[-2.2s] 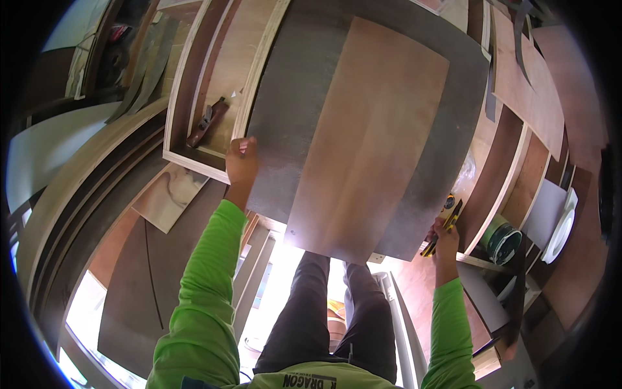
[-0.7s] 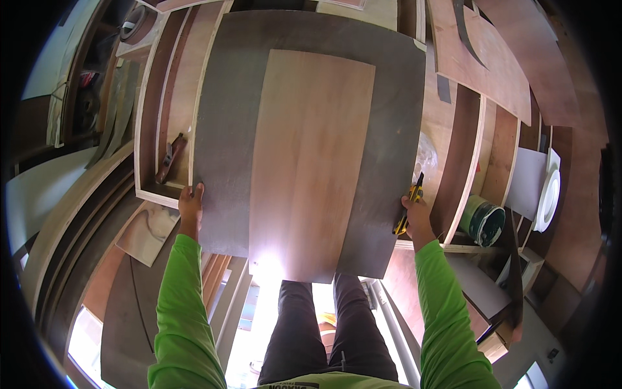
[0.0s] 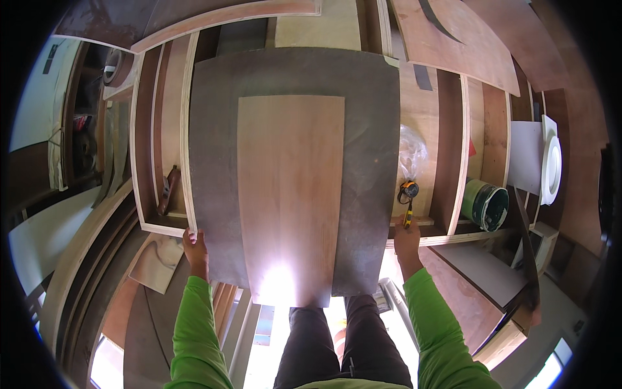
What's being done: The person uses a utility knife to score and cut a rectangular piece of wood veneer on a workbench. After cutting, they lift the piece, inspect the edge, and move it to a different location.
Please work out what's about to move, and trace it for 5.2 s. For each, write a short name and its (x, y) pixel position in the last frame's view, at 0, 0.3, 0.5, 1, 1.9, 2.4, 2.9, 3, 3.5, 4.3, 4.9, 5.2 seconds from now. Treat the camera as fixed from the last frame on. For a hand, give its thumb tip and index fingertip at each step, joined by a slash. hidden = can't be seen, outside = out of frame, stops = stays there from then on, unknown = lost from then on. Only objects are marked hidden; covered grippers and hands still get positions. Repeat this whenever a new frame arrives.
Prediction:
yellow and black utility knife: (408, 215) (401, 213) (408, 215) (423, 197) (463, 142) (471, 138) (339, 241) (332, 244) (330, 247) (340, 238) (346, 242) (408, 192)
light brown rectangular plywood panel: (291, 196) (291, 196) (291, 196) (291, 196) (291, 196) (291, 196) (291, 196) (291, 196) (291, 200) (289, 204) (287, 203) (276, 191)
left hand: (199, 230)/(190, 229) (229, 224)/(229, 223) (279, 201)/(279, 201) (318, 164)/(312, 154) (326, 134)/(309, 116) (327, 130)/(311, 110) (258, 191)/(230, 184) (248, 217)/(224, 215) (249, 218)/(235, 220) (245, 215)/(241, 222) (238, 227)/(243, 232) (213, 205)/(226, 204)
right hand: (397, 220)/(397, 222) (390, 220)/(391, 223) (395, 218)/(396, 222) (417, 190)/(415, 196) (470, 128)/(463, 137) (475, 126)/(467, 137) (335, 231)/(336, 226) (331, 233)/(329, 234) (326, 234)/(327, 234) (338, 229)/(337, 221) (349, 230)/(341, 223) (397, 191)/(396, 191)

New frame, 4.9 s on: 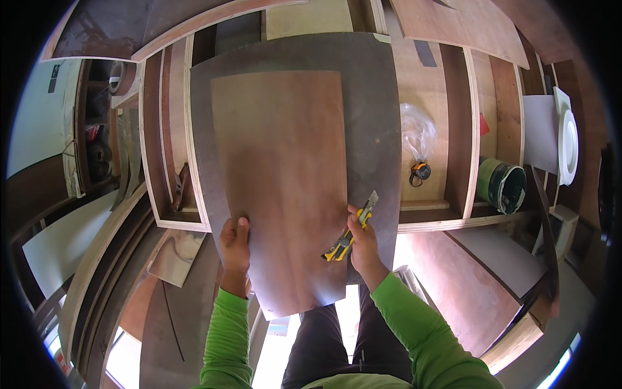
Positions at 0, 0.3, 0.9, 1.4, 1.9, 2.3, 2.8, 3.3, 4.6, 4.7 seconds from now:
yellow and black utility knife: (352, 228) (416, 172) (409, 172) (406, 177) (407, 176) (406, 176) (405, 175) (404, 174) (409, 171) (414, 168)
light brown rectangular plywood panel: (284, 190) (275, 179) (278, 156) (284, 151) (285, 148) stops
large dark grey veneer sheet: (296, 159) (296, 159) (344, 162) (343, 163) (344, 164) (344, 163) (343, 162) stops
left hand: (242, 217)/(248, 222) (217, 197)/(231, 196) (220, 152)/(234, 157) (233, 141)/(240, 147) (235, 133)/(241, 140) (234, 131)/(242, 138) (234, 127)/(241, 135) (233, 126)/(241, 134) (242, 126)/(235, 145) (242, 126)/(235, 143)
right hand: (354, 215)/(347, 209) (405, 172)/(404, 172) (400, 179)/(404, 179) (398, 183)/(400, 182) (398, 183)/(401, 182) (397, 183)/(400, 182) (396, 182)/(399, 181) (396, 181)/(399, 181) (400, 175)/(402, 175) (404, 169)/(403, 172)

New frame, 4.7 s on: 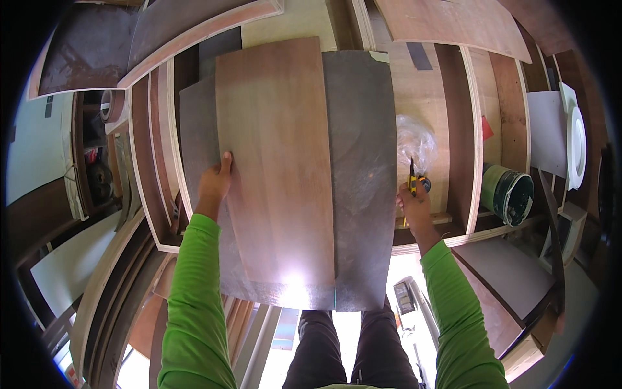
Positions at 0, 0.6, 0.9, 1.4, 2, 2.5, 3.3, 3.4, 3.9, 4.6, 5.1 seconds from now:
yellow and black utility knife: (412, 185) (461, 116) (464, 111) stops
left hand: (228, 153)/(224, 169) (268, 146)/(255, 138) (285, 125)/(270, 115) (288, 132)/(271, 122) (291, 115)/(273, 103) (295, 43)/(267, 42) (217, 53)/(207, 75) (216, 52)/(206, 74) (209, 57)/(209, 68) (218, 56)/(211, 70) (230, 61)/(210, 75)
right hand: (401, 186)/(400, 189) (460, 107)/(467, 109) (459, 105)/(465, 109) (460, 106)/(468, 96) (459, 105)/(462, 106) (460, 103)/(468, 94) (461, 104)/(464, 104) stops

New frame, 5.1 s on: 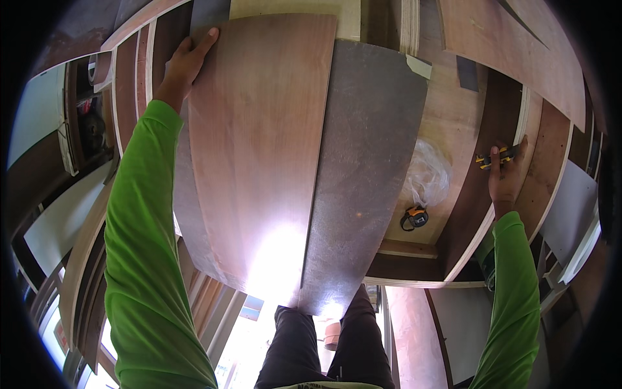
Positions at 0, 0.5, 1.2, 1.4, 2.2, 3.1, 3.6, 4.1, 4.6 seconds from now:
light brown rectangular plywood panel: (256, 154) (257, 153) (249, 149) (245, 140) (248, 149) (252, 148) stops
left hand: (216, 31)/(197, 41) (209, 36)/(199, 49) (186, 56)/(196, 62) (179, 55)/(188, 63) (194, 55)/(194, 69) (199, 53)/(199, 67) (206, 55)/(195, 69) (220, 63)/(197, 70) (222, 64)/(194, 70)

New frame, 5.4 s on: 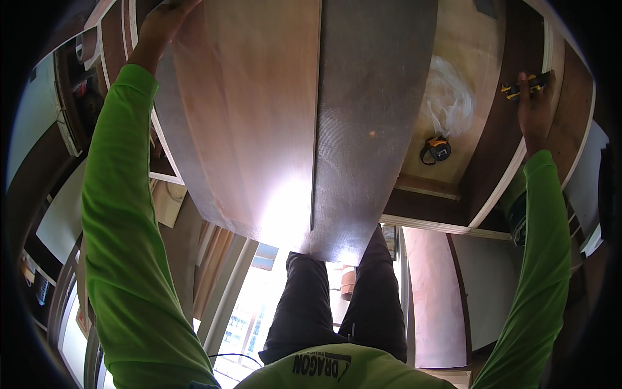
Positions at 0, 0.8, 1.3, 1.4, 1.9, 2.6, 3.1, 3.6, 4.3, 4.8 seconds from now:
yellow and black utility knife: (526, 87) (524, 86) (549, 100) (524, 101) (344, 13) (341, 18) (332, 183) outside (338, 75) (342, 69)
left hand: outside/(181, 8) (292, 66)/outside (299, 64)/outside (298, 65)/outside (305, 62)/outside unknown
right hand: (522, 75)/(527, 76) (521, 75)/(522, 75) (547, 84)/(537, 73) (526, 76)/(510, 74) outside/(332, 4) outside/(330, 8) (329, 158)/(332, 170) outside (317, 50)/(328, 60) (345, 46)/(349, 58)

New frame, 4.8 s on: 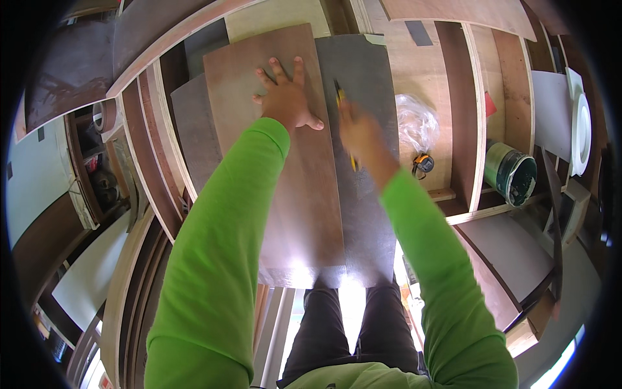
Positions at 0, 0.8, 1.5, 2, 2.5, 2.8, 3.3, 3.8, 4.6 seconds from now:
yellow and black utility knife: (345, 122) (336, 117) (342, 99) (335, 79) (354, 207) (342, 84) (340, 112) (356, 203) (343, 145)
right hand: (345, 106)/(346, 114) (327, 97)/(333, 105) (335, 78)/(337, 89) (320, 58)/(326, 69) (349, 185)/(353, 195) (334, 69)/(335, 76) (318, 86)/(333, 97) (349, 182)/(354, 192) (333, 133)/(338, 137)

